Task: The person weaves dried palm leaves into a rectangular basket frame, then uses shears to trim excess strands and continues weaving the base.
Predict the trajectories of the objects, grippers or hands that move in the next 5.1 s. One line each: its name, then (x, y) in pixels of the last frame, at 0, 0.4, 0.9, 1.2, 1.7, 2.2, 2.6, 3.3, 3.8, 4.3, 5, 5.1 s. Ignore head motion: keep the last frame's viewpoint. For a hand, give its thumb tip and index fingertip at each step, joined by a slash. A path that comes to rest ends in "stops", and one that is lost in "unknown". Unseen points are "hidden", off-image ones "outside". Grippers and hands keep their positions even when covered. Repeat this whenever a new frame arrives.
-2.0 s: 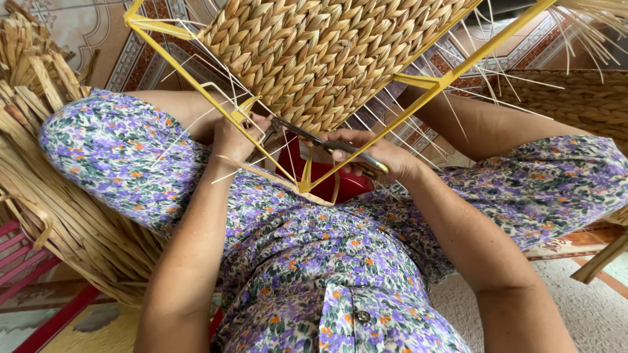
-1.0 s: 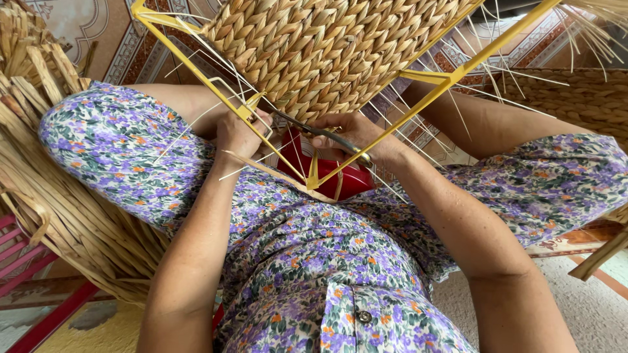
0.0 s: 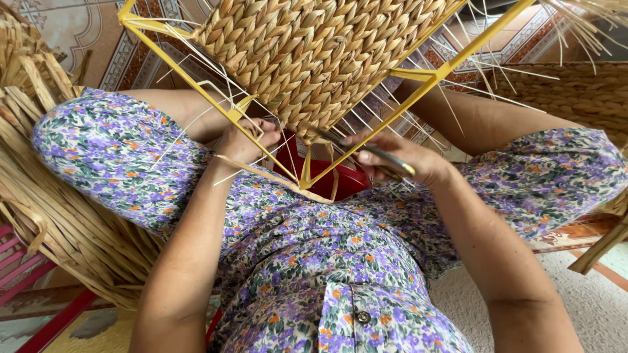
yellow wire basket frame with woven base: (320, 57) (322, 56) (319, 56) (323, 55) (328, 46) (336, 33) (339, 34) (339, 27) stops
metal shears: (358, 150) (339, 144) (339, 139) (341, 146) (355, 162) (350, 107) (324, 81) (320, 78) (298, 77) (291, 77) (339, 84) (330, 76)
left hand: (276, 135)/(273, 131) (278, 130)/(275, 134) (284, 134)/(284, 139) (276, 136)/(275, 137) (142, 72)/(140, 63) (263, 58)/(255, 59) (271, 43)/(261, 41) (234, 57)/(228, 59) (241, 64)/(237, 64) (238, 51)/(237, 56) (197, 94)/(174, 83) (228, 76)/(229, 72)
right hand: (361, 155)/(348, 143) (349, 141)/(333, 142) (350, 132)/(331, 138) (349, 149)/(331, 144) (351, 180)/(334, 140) (359, 140)/(359, 100) (337, 121)/(331, 70) (333, 115)/(325, 69) (319, 111)/(299, 66) (307, 113)/(290, 70) (344, 124)/(347, 78) (336, 112)/(339, 70)

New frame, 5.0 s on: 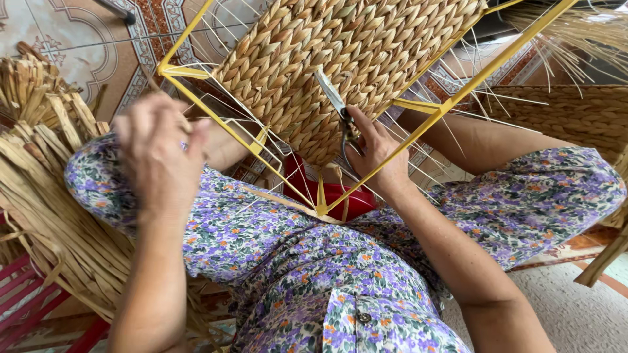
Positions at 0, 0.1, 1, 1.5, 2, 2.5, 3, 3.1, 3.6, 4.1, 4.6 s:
yellow wire basket frame with woven base: (343, 64) (343, 64) (344, 58) (346, 60) (343, 56) (344, 55) (345, 56) (346, 54) (345, 51) stops
metal shears: (342, 113) (333, 105) (339, 111) (339, 113) (352, 108) (348, 100) (350, 108) (356, 115) (342, 95) (335, 94) (318, 81)
left hand: (209, 127)/(188, 118) (238, 109)/(238, 105) (297, 67)/(293, 60) (301, 61)/(290, 61) (305, 53)/(312, 49) (307, 61)/(320, 58) (292, 71)/(323, 58) (293, 74)/(323, 59) (287, 84)/(307, 79) (280, 76)/(281, 39) (258, 26)/(265, 18)
right hand: (347, 149)/(350, 107) (339, 138)/(342, 99) (344, 146)/(346, 106) (344, 147)/(345, 107) (358, 143)/(361, 104) (351, 135)/(352, 94) (356, 143)/(358, 107) (362, 146)/(365, 109) (348, 128)/(350, 88) (344, 129)/(342, 91) (330, 115)/(327, 75)

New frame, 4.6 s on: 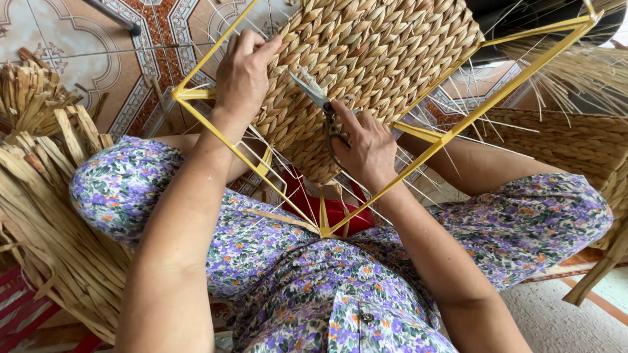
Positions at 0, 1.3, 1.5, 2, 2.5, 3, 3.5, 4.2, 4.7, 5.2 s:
yellow wire basket frame with woven base: (353, 78) (361, 78) (362, 81) (368, 82) (368, 82) (366, 74) (359, 70) (356, 68) (363, 56) (347, 48)
metal shears: (326, 107) (301, 95) (317, 105) (391, 173) (476, 193) (460, 75) (425, 47) (414, 46) (450, 62) outside
left hand: (269, 51)/(277, 43) (253, 32)/(252, 33) (257, 30)/(261, 20) (342, 101)/(341, 48) (347, 97)/(351, 40) (344, 66)/(348, 43) (369, 40)/(379, 2) (383, 66)/(378, 3) (376, 45)/outside (319, 91)/(321, 42)
right hand: (337, 140)/(336, 103) (310, 128)/(309, 89) (324, 140)/(326, 103) (394, 203)/(404, 169) (481, 220)/(484, 185) (462, 108)/(471, 64) (422, 82)/(427, 39) (411, 80)/(418, 42) (443, 98)/(457, 56) outside

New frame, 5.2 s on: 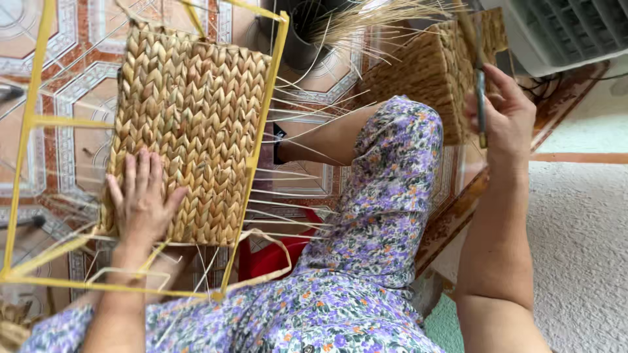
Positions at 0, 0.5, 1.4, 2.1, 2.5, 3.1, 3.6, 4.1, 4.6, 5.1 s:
yellow wire basket frame with woven base: (182, 142) (185, 147) (106, 221) (55, 279) (117, 246) (212, 183) (221, 163) (218, 164) (214, 183) (198, 178)
metal shears: (481, 103) (488, 72) (485, 130) stops
left hand: (183, 188)/(157, 153) (119, 261)/(129, 245) (266, 277)/(226, 257) (307, 243)/(273, 200) (133, 267)/(153, 259) (98, 285)/(56, 271) (127, 293)/(83, 283) (137, 278)/(112, 281) (119, 243)/(115, 245) (54, 257)/(42, 250)
right hand: (472, 97)/(484, 69) (482, 107)/(494, 84) (382, 209)/(363, 144) unknown

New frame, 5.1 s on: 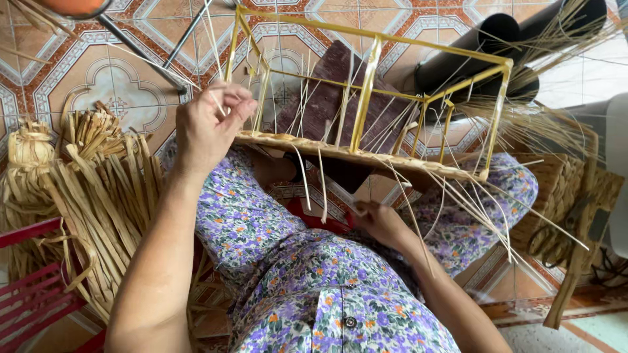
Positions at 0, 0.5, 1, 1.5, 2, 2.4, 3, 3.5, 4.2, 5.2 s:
yellow wire basket frame with woven base: (363, 113) (351, 113) (363, 103) (273, 40) (169, 23) (299, 62) (360, 159) (362, 150) (362, 157) (361, 157)
small dark wooden stool: (343, 108) (341, 111) (340, 96) (335, 117) (338, 114) (343, 123) (343, 118) stops
left hand: (252, 99)/(244, 92) (228, 95)/(231, 88) (220, 93)/(235, 96) (1, 84)/(28, 85) outside (75, 110)/(94, 113) (229, 169)/(237, 178) (225, 183)/(216, 162) (275, 125)/(284, 128) (293, 181)/(291, 169)
right hand: (354, 217)/(353, 203) (351, 176)/(355, 172) (352, 138)/(352, 138) (366, 134)/(365, 128) (328, 178)/(327, 148) (339, 174)/(342, 149) (443, 197)/(449, 182) (457, 233)/(476, 217) (292, 167)/(293, 153) (303, 139)/(300, 135)

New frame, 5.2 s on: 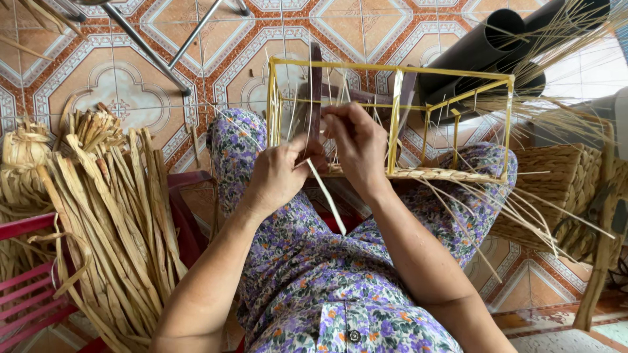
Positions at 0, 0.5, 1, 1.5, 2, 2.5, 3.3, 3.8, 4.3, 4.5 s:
yellow wire basket frame with woven base: (388, 132) (397, 131) (394, 138) (390, 135) (391, 137) (395, 133) (391, 141) (400, 142) (396, 139) (394, 141)
left hand: (320, 159)/(318, 148) (321, 167)/(327, 159) (325, 162)/(320, 152) (317, 145)/(312, 146) (322, 147)/(313, 148) (340, 172)/(332, 169) (333, 144)/(326, 148) (337, 148)/(330, 152) (352, 168)/(345, 164) (348, 159)/(344, 158)
right hand: (331, 117)/(327, 113) (337, 145)/(343, 146) (324, 108)/(324, 89) (352, 136)/(355, 132) (335, 117)/(336, 116) (353, 123)/(356, 128) (353, 169)/(359, 160) (365, 116)/(360, 111) (367, 108)/(367, 97) (371, 116)/(377, 94)

